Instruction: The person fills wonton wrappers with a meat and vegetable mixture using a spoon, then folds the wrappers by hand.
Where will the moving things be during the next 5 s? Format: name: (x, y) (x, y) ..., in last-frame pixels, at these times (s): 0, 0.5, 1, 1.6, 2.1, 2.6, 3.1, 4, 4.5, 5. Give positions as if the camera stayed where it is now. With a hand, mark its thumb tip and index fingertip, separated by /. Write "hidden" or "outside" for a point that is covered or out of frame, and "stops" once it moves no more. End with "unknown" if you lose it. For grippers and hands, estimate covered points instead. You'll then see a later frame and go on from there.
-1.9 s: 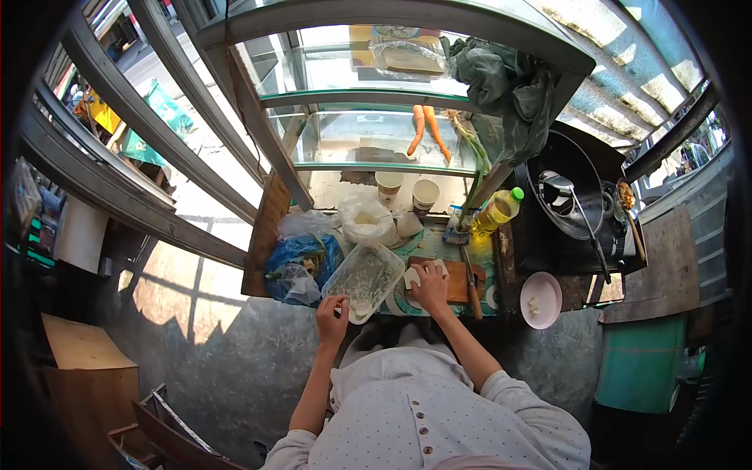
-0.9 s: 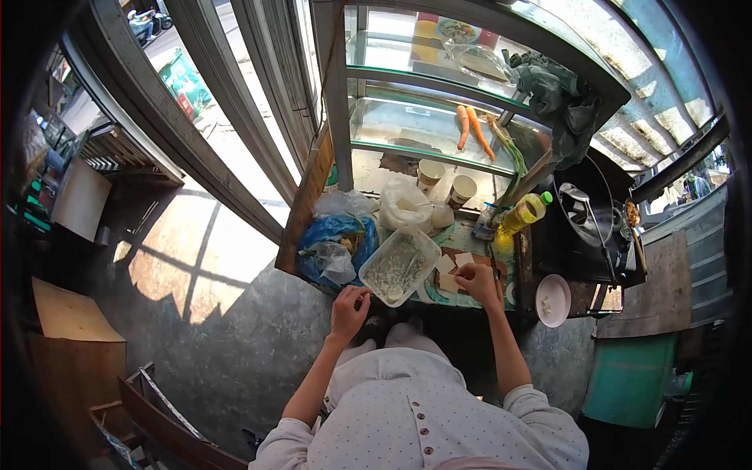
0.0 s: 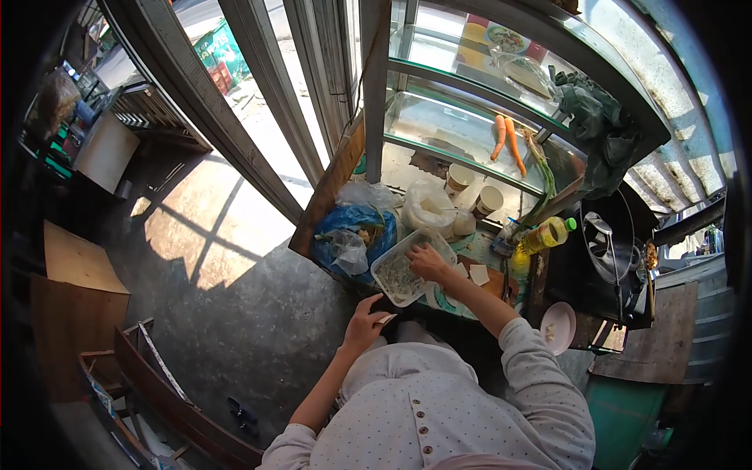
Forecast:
white plastic spoon: (416, 271) (413, 269) (403, 286) (408, 291) (411, 295) (419, 266) (442, 268) (450, 275) (455, 282) (461, 286)
wonton wrapper: (387, 318) (397, 331) (399, 329) (399, 330) (400, 332) (391, 307) (416, 271) (430, 276) (426, 282) (427, 290)
left hand: (386, 319)/(388, 315) (394, 334)/(400, 329) (398, 332)/(400, 327) (395, 333)/(398, 329) (397, 334)/(400, 330) (390, 310)/(391, 306) (405, 264)/(416, 263) (418, 265)/(431, 264) (416, 269)/(432, 266) (418, 276)/(431, 273)
right hand: (419, 270)/(419, 268) (424, 272)/(423, 270) (423, 281)/(423, 280) (408, 289)/(410, 289) (425, 288)/(428, 287) (446, 268)/(444, 274) (467, 276)/(463, 280) (475, 290)/(476, 287) (477, 296)/(479, 292) (487, 299)/(489, 295)

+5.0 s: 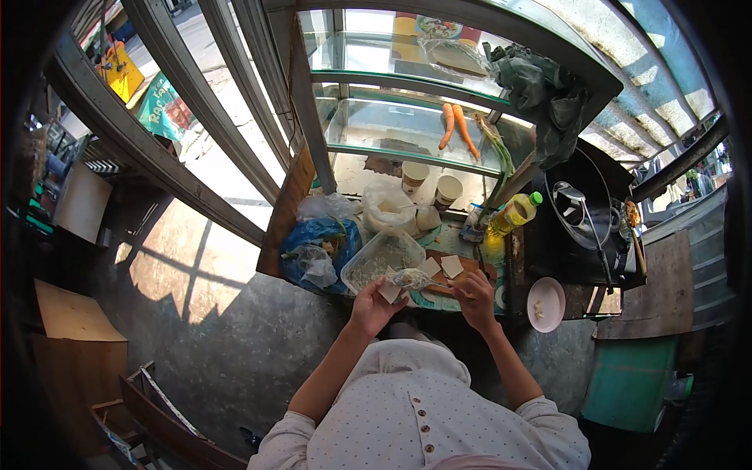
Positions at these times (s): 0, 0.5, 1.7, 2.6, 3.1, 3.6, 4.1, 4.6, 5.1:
white plastic spoon: (423, 281) (428, 263) (397, 252) hidden hidden hidden hidden hidden hidden
wonton wrapper: (390, 290) (366, 276) (396, 281) (400, 275) (406, 275) (409, 286) (416, 295) (462, 310) (537, 305)
left hand: (378, 278)/(391, 273) (352, 272)/(364, 268) (389, 285)/(396, 284) (392, 285)/(396, 272) (398, 283)/(402, 273) (402, 292)/(401, 280) (411, 299)/(413, 287) (468, 309)/(476, 300) (484, 302)/(487, 290)
right hand: (452, 290)/(454, 285) (450, 280)/(449, 282) (404, 288)/(398, 281) (411, 281)/(409, 277) (415, 284)/(415, 279) (416, 293)/(418, 285) (421, 296)/(424, 289) (478, 312)/(484, 306) (542, 304)/(542, 307)

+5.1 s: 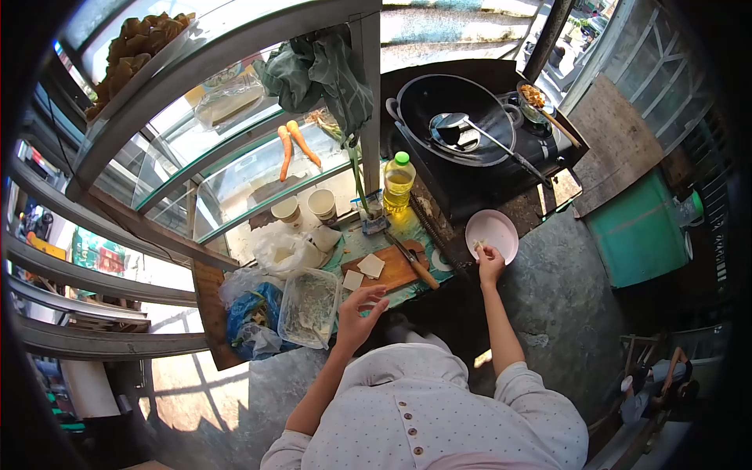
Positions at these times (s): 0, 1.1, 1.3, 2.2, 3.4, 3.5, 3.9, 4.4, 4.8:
white plastic spoon: hidden hidden hidden hidden (314, 344) (306, 347) (303, 336) (305, 326) (304, 327)
pink plate: (491, 237) (451, 246) (439, 245) (425, 254) stops
wonton wrapper: (479, 247) (453, 252) stops
wonton wrapper: (353, 280) (353, 280) (353, 280) (351, 279) (305, 363) (305, 364) hidden hidden hidden
left hand: (386, 302)/(384, 288) (340, 321)/(341, 314) (341, 325)/(343, 319) (320, 334)/(322, 328) (295, 364)/(294, 362) (301, 366)/(300, 362) (327, 366)/(325, 363) (331, 369)/(331, 367) (332, 369)/(332, 369)
right hand: (479, 247)/(481, 248) (465, 265)/(464, 264) (454, 260)/(454, 262) (354, 287)/(353, 270) (322, 347)/(308, 341) (306, 346)/(300, 340) (298, 323)/(300, 321) (303, 306)/(303, 305) (310, 313)/(307, 312)

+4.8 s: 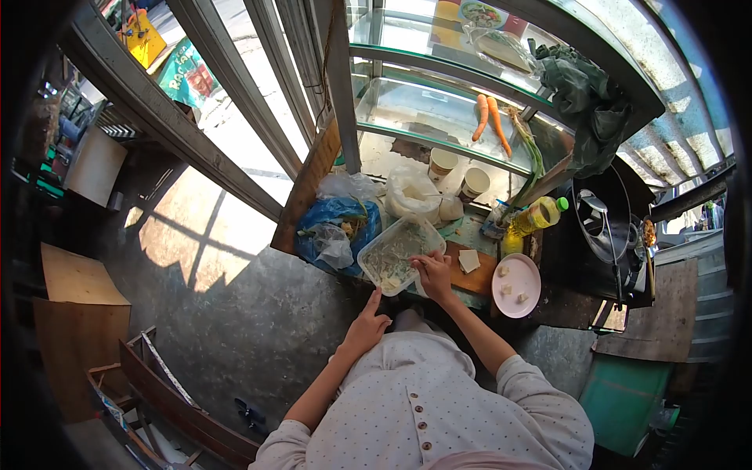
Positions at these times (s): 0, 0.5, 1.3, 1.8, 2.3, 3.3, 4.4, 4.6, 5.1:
white plastic spoon: (397, 270) (396, 280) (397, 285) (405, 258) (432, 263) (439, 268) (407, 284) (409, 255) (409, 255)
wonton wrapper: hidden hidden hidden (376, 298) (402, 267) (407, 269) (399, 268) (415, 276) (423, 281)
left hand: (389, 324)/(387, 323) (390, 324)/(387, 324) (390, 326)/(389, 325) (372, 293)/(377, 290) (385, 257)/(397, 255) (384, 257)/(400, 256) (374, 261)/(388, 255) (395, 265)/(408, 259) (399, 263)/(417, 262)
right hand: (414, 263)/(411, 260) (409, 267)/(406, 266) (413, 276)/(409, 282) (449, 265)/(436, 265) (488, 266)/(471, 274) (491, 284)/(475, 287) (415, 287)/(416, 271) (422, 278)/(418, 264) (423, 281)/(422, 265)

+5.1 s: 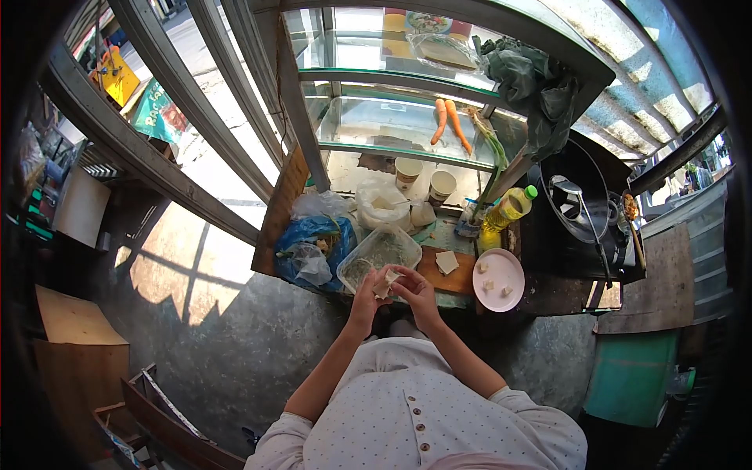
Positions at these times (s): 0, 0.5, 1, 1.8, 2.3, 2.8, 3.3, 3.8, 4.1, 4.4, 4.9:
wonton wrapper: (385, 281) (387, 280) (390, 264) (392, 277) (401, 288) (408, 288) (424, 288) (503, 274) (488, 267) (491, 270) (495, 275)
left hand: (369, 270)/(388, 268) (369, 268)/(388, 261) (383, 277)/(386, 267) (390, 286)/(388, 271) (393, 290)/(394, 281) (402, 292)/(398, 286) (415, 294)/(412, 285) (406, 294)/(406, 285) (398, 293)/(399, 285) (378, 291)/(380, 284) (346, 301)/(348, 295)
right hand: (395, 285)/(393, 270) (394, 280)/(389, 273) (403, 269)/(399, 264) (402, 283)/(402, 278) (402, 294)/(406, 285) (409, 296)/(413, 286) (422, 295)/(427, 288) (503, 273)/(507, 271) (488, 268)/(489, 264) (432, 261)/(433, 253) (447, 267)/(453, 253)

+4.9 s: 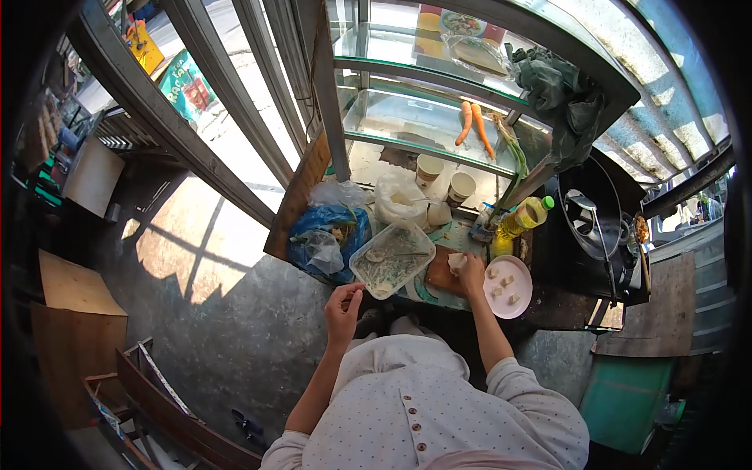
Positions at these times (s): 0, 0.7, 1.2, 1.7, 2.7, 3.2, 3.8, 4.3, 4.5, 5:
white plastic spoon: (389, 255) (389, 255) (389, 255) (385, 270) (391, 290) (403, 263) (421, 258) stops
wonton wrapper: (457, 262) (399, 281) hidden hidden hidden (370, 315) (388, 263) (396, 268) stops
left hand: (358, 291)/(361, 285) (377, 286)/(381, 282) (369, 310)/(366, 295) (380, 324)/(375, 297) (380, 327)/(378, 296) (368, 305)/(356, 289) (378, 261)/(388, 258) (383, 266)/(396, 258) stops
right hand: (459, 269)/(466, 255) (412, 279)/(410, 265) (416, 252)/(416, 249) (383, 257)/(386, 255) (407, 278)/(406, 288) (443, 263)/(429, 266) (460, 264)/(454, 269) (462, 268)/(459, 274) stops

